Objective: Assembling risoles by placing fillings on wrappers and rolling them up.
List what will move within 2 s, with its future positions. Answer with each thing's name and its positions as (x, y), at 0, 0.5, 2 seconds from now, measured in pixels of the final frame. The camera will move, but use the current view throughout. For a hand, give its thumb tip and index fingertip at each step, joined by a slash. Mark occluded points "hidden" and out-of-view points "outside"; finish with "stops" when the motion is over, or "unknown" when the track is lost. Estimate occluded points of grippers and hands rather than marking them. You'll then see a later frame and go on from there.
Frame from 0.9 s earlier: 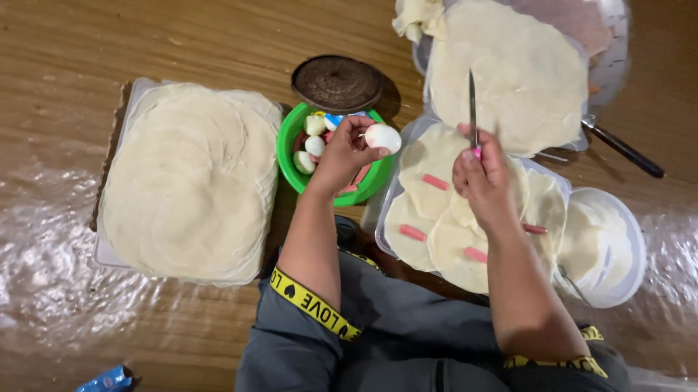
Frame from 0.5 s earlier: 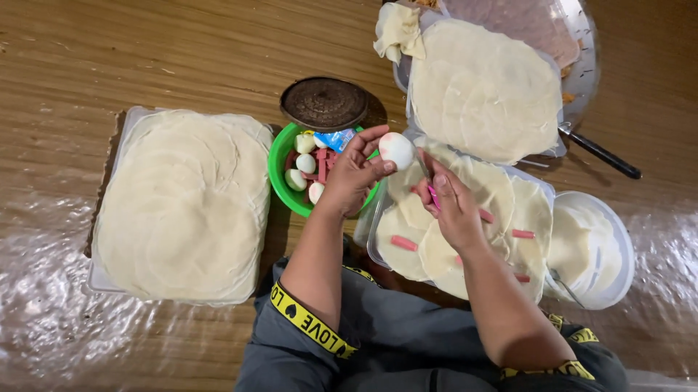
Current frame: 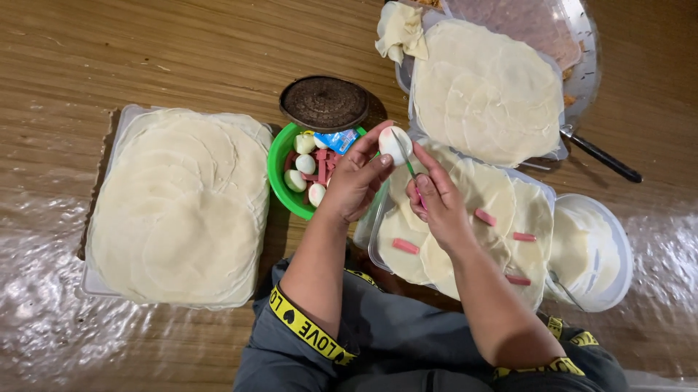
peeled hard-boiled egg: (395, 145) (395, 141) (289, 130)
small knife with pink handle: (412, 172) (409, 166) (355, 168)
left hand: (389, 161)/(385, 125) (394, 160)/(383, 123) (303, 136)/(294, 118)
right hand: (423, 176)/(417, 146) (419, 174)/(416, 142) (347, 152)/(341, 141)

